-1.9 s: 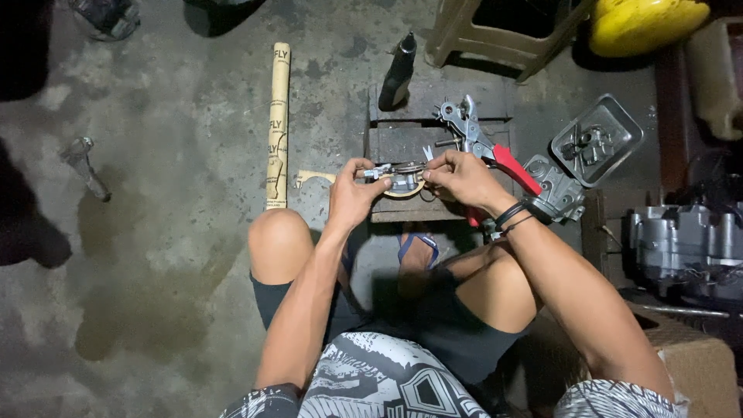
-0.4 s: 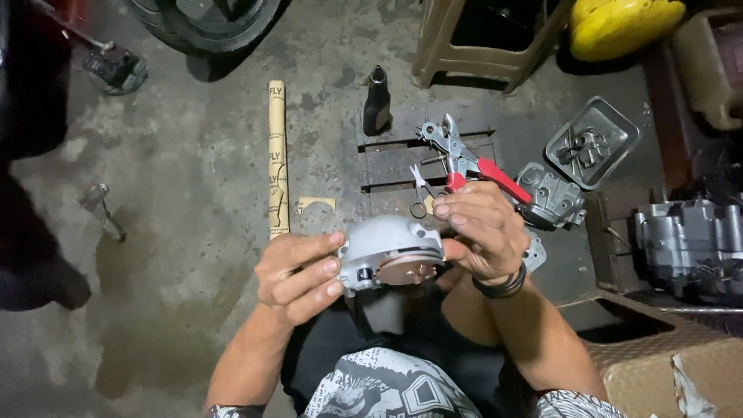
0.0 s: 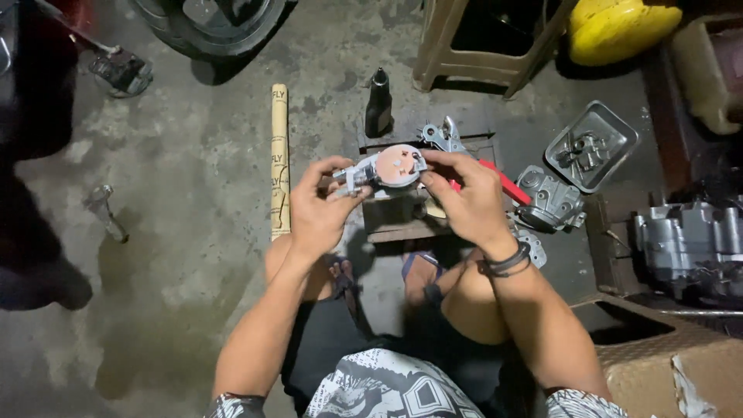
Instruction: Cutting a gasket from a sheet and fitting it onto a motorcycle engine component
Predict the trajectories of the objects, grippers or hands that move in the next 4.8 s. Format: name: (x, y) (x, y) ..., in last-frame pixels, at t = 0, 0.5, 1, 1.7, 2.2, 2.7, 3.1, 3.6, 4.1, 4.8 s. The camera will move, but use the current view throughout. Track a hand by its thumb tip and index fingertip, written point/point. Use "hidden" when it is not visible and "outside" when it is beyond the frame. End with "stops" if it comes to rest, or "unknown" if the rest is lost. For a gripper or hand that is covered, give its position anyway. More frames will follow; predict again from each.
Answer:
silver engine cover with brown disc: (389, 170) (393, 169) (397, 164) (419, 186) (400, 211) (362, 249) (369, 262) (376, 230) (381, 193) (395, 185)
left hand: (369, 189)/(347, 163) (377, 173)/(367, 161) (382, 171)/(369, 153) (394, 193)/(378, 183) (360, 241)/(357, 236) (332, 267)/(317, 264) (339, 277)/(316, 268) (361, 235)/(358, 197) (360, 206)/(342, 178) (365, 220)/(361, 206)
right hand: (422, 172)/(425, 152) (428, 159)/(422, 153) (432, 159)/(431, 144) (456, 203)/(462, 178) (441, 227)/(448, 210) (412, 268)/(419, 262) (413, 289)/(460, 276) (379, 266)/(411, 247) (399, 215)/(417, 201) (436, 180)/(442, 181)

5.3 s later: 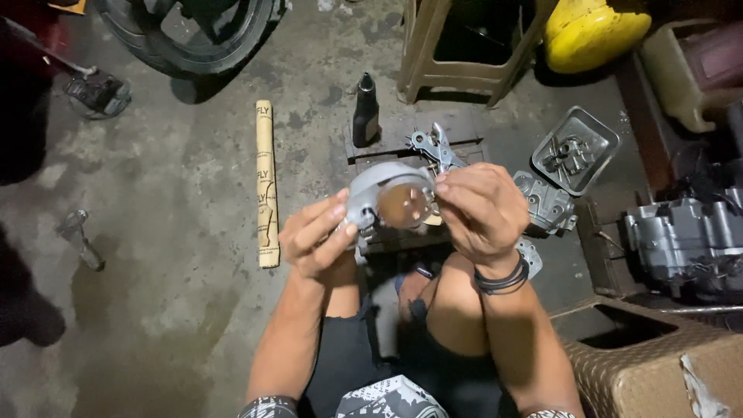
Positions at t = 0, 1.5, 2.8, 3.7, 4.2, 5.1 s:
silver engine cover with brown disc: (392, 197) (377, 181) (350, 167) stops
tan paper gasket: hidden (398, 140) (364, 233) (369, 223) (384, 242) (379, 245)
small black-handled scissors: (414, 196) (414, 196) (410, 198) (424, 223) (415, 277) (412, 288)
left hand: (354, 228)/(358, 230) (370, 169)/(349, 170) (352, 195)/(356, 203) (355, 198)/(361, 199) (375, 219)/(380, 216) (368, 220)/(372, 221)
right hand: (435, 200)/(435, 190) (430, 163)/(430, 152) (414, 218)/(425, 203) (414, 234)/(424, 207) (396, 305)/(397, 265) (390, 303)/(394, 272)

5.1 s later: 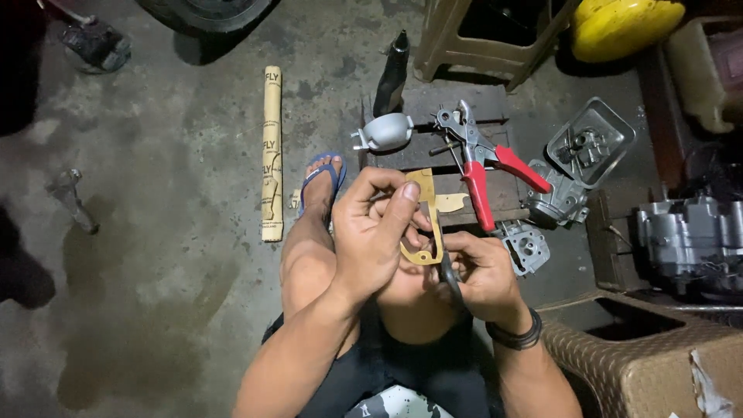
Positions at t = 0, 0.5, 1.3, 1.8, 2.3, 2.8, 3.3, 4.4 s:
tan paper gasket: (420, 216) (421, 216) (423, 222) (423, 223) (424, 225) (425, 228) (426, 228) (432, 234)
left hand: (411, 188)/(413, 190) (410, 187)/(411, 190) (415, 191)/(417, 193) (414, 193)/(417, 195) (416, 194)/(416, 194) (419, 197)/(419, 197) (420, 197)/(420, 197) (428, 203)/(427, 203)

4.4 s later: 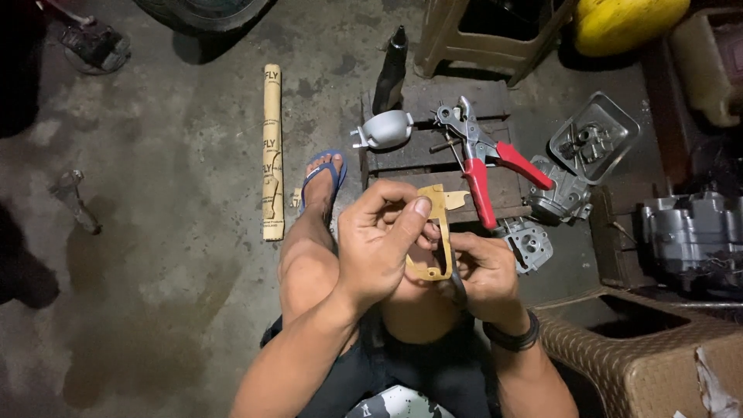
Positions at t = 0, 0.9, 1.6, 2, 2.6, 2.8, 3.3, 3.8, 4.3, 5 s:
tan paper gasket: (430, 233) (431, 237) (428, 239) (433, 244) (429, 247) (429, 247) (428, 250) (432, 254) (429, 259) (421, 265)
left hand: (425, 202)/(424, 201) (424, 206)/(424, 205) (429, 207)/(424, 195) (432, 210)/(428, 200) (433, 212)/(432, 205) (435, 212)/(433, 205) (436, 215)/(434, 208) (440, 220)/(438, 213) (441, 222)/(437, 213) (439, 234)/(436, 222)

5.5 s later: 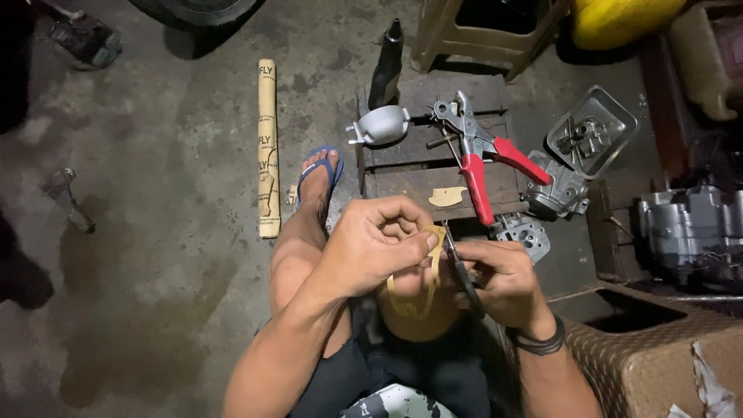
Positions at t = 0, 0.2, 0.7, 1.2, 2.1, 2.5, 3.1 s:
tan paper gasket: (416, 272) (417, 276) (418, 265) (383, 197) (370, 126) (358, 144) (417, 138)
small black-handled scissors: (457, 262) (464, 267) (493, 250) (442, 180) (436, 167) (436, 167) hidden
tan gasket paper offcut: (446, 196) (446, 196) (446, 196) (446, 196) (428, 165) (421, 153) hidden
left hand: (432, 242)/(433, 234) (434, 247)/(434, 239) (434, 237)/(437, 229) (365, 164)/(365, 161) (363, 100)/(360, 98) (352, 120)/(350, 116) (408, 108)/(400, 99)
right hand: (437, 300)/(441, 255) (447, 299)/(449, 258) (486, 278)/(482, 227) (443, 193)/(458, 173) (451, 189)/(447, 184) (441, 150)/(446, 136) (428, 132)/(424, 123)

